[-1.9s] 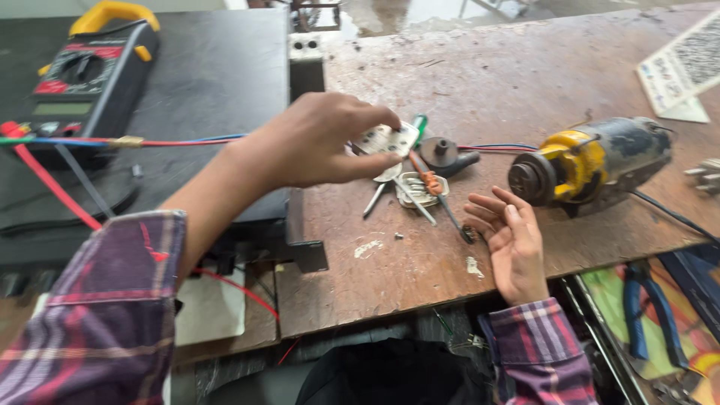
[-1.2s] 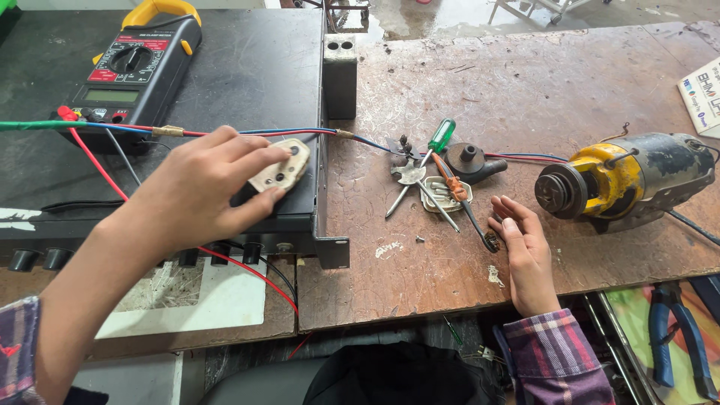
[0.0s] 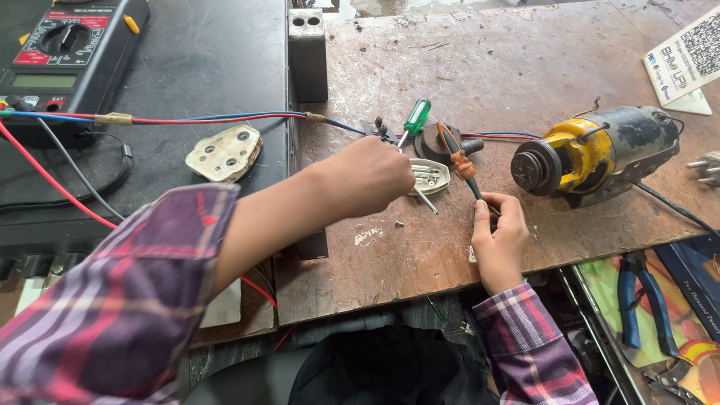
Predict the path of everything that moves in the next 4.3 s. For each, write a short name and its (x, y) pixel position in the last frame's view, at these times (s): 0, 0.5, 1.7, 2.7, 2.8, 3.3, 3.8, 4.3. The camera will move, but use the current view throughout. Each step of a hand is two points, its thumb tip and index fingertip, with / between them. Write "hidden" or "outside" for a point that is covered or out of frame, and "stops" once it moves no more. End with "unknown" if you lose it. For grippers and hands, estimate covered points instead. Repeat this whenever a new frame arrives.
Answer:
metal file with orange handle: (469, 178) (488, 187) (479, 177) stops
left hand: (385, 196)/(382, 196) (405, 223)/(415, 217) (421, 185)/(429, 179) (418, 193)/(437, 190) (418, 194)/(438, 189) (425, 191)/(445, 187) stops
right hand: (480, 205)/(485, 201) (488, 214)/(501, 200) (434, 219)/(455, 171) stops

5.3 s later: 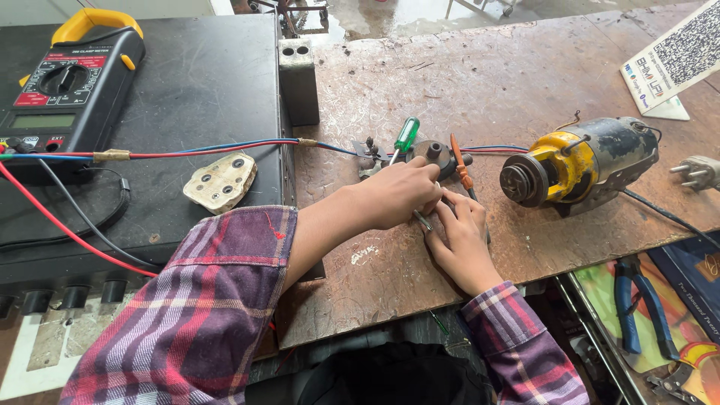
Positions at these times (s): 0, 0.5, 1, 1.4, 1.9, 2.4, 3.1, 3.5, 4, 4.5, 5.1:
white plug cover holding metal pins: (427, 206) (426, 206) (426, 212) (417, 198) (228, 159) (149, 186) (122, 188) stops
metal file with orange handle: (469, 189) (469, 189) (469, 189) (476, 189) (477, 191) (478, 191) (476, 192) (428, 177) (450, 168) (419, 168) (431, 170)
long metal bolt: (422, 219) (373, 218) stops
left hand: (414, 212)/(420, 211) (407, 201)/(428, 180) (412, 230)/(414, 194) (410, 222)/(399, 180) (236, 185)/(199, 143) (156, 210)/(117, 170) (298, 168)/(262, 133) (436, 231)/(478, 177) (440, 191)/(434, 164) (423, 197)/(414, 175) (442, 194)/(432, 165)
right hand: (429, 233)/(432, 200) (434, 227)/(442, 212) (439, 229)/(441, 212) (455, 220)/(475, 194) (461, 223)/(476, 201) (468, 224)/(479, 203) (489, 227)/(484, 200) (475, 223)/(478, 204) (479, 197)/(496, 176) (440, 199)/(466, 155) (433, 185)/(469, 148)

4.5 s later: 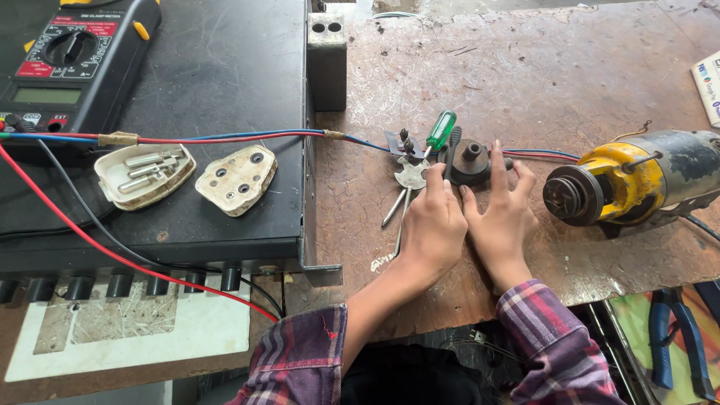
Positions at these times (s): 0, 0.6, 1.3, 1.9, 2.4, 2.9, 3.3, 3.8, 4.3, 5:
metal file with orange handle: (449, 160) (461, 162) (459, 163) (486, 191) (473, 184) (481, 192) (482, 187) (482, 177) (483, 184) (472, 206)
dark round pump housing with spout: (471, 161) (476, 162) (491, 208) (489, 207) (494, 196) stops
left hand: (449, 190)/(441, 165) (469, 189)/(461, 156) (454, 213)/(445, 158) (462, 248)/(466, 185) (460, 223)/(474, 183) (465, 247)/(466, 192) (473, 253)/(462, 191) (471, 237)/(468, 178) (463, 243)/(464, 189) (456, 257)/(456, 195)
right hand: (465, 193)/(498, 148) (458, 176)/(502, 140) (464, 211)/(507, 224) (472, 217)/(500, 178) (473, 206)/(504, 163) (483, 205)/(507, 159) (483, 208)/(509, 164) (479, 203)/(505, 164) stops

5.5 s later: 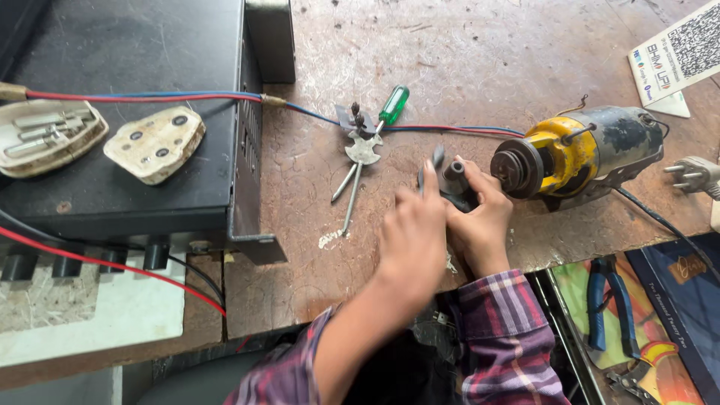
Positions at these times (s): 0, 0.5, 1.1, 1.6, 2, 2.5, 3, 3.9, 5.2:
metal file with orange handle: (435, 163) (443, 171) (445, 165) (437, 173) (430, 182) (431, 175) (432, 175) (432, 175) (430, 193)
left hand: (431, 211)/(418, 168) (436, 222)/(427, 168) (437, 224)/(428, 172) (427, 230)/(422, 174) (420, 237)/(414, 179) (416, 230)/(412, 174) (420, 239)/(414, 181) (427, 232)/(419, 179) (417, 253)/(416, 195)
right hand: (441, 198)/(462, 159) (440, 195)/(464, 157) (445, 194)/(467, 159) (441, 199)/(485, 154) (451, 207)/(471, 155) (431, 197)/(478, 144) (442, 207)/(457, 151) (447, 210)/(447, 162) (444, 207)/(448, 166)

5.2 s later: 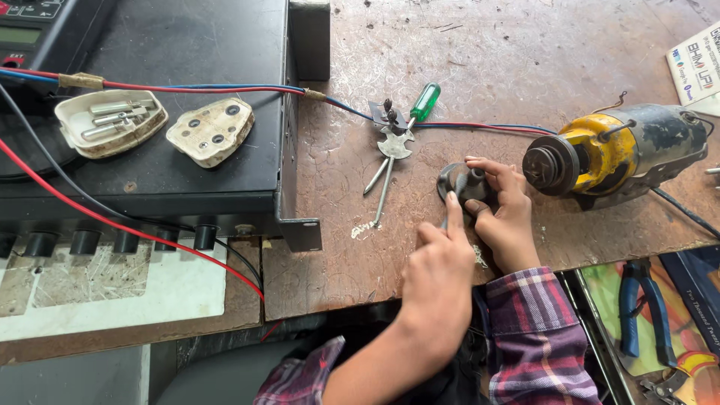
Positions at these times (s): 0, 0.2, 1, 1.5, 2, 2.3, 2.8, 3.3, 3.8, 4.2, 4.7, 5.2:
metal file with orange handle: (456, 191) (457, 174) (453, 176) (458, 193) (460, 187) (458, 179) (458, 175) (456, 183) (468, 179) (470, 172) (468, 187) (470, 198)
dark round pump housing with spout: (465, 187) (467, 184) (466, 184) (466, 186) (465, 186) (467, 187) (469, 184) stops
left hand: (441, 251)/(441, 193) (442, 235)/(442, 173) (439, 234)/(439, 181) (442, 253)/(447, 198) (442, 245)/(446, 194) (433, 231)/(442, 174) (431, 235)/(441, 178) (425, 239)/(443, 183) (439, 237)/(453, 185) (448, 238)/(458, 192) (451, 240)/(458, 191) (446, 252)/(457, 205)
right hand: (469, 205)/(474, 164) (471, 206)/(475, 164) (469, 205)/(476, 163) (470, 204)/(474, 164) (471, 208)/(475, 164) (471, 207)/(475, 164) (475, 209)/(487, 157) (457, 201)/(504, 165) (471, 202)/(488, 161) (477, 201)/(486, 160) stops

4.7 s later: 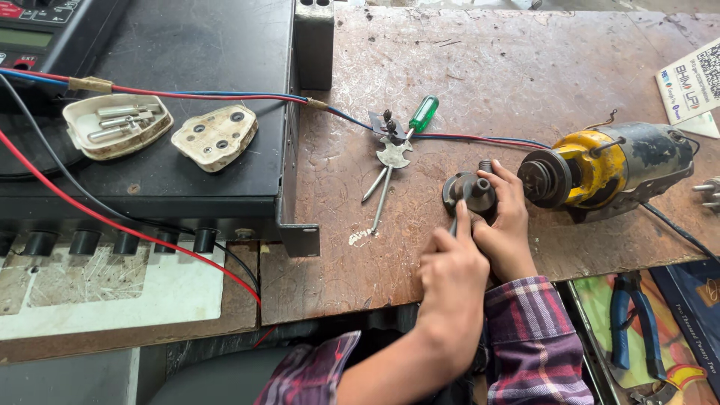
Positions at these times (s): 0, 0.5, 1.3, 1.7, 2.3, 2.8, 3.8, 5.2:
metal file with orange handle: (464, 198) (466, 209) (463, 178) (459, 177) (456, 182) (456, 197) (464, 185) (466, 172)
dark round pump housing with spout: (470, 195) (470, 195) (473, 192) (472, 192) (470, 190) (467, 192) (477, 193) (477, 176)
left hand: (446, 250)/(454, 202) (441, 262)/(453, 215) (445, 228)/(449, 178) (440, 226)/(443, 178) (435, 228)/(441, 175) (428, 257)/(439, 197) (445, 241)/(445, 183) (448, 217)/(450, 173)
right hand: (470, 211)/(480, 173) (468, 214)/(478, 174) (473, 215)/(478, 169) (464, 212)/(502, 161) (461, 212)/(505, 171) (463, 212)/(499, 171) (460, 213)/(491, 186) (472, 202)/(487, 152)

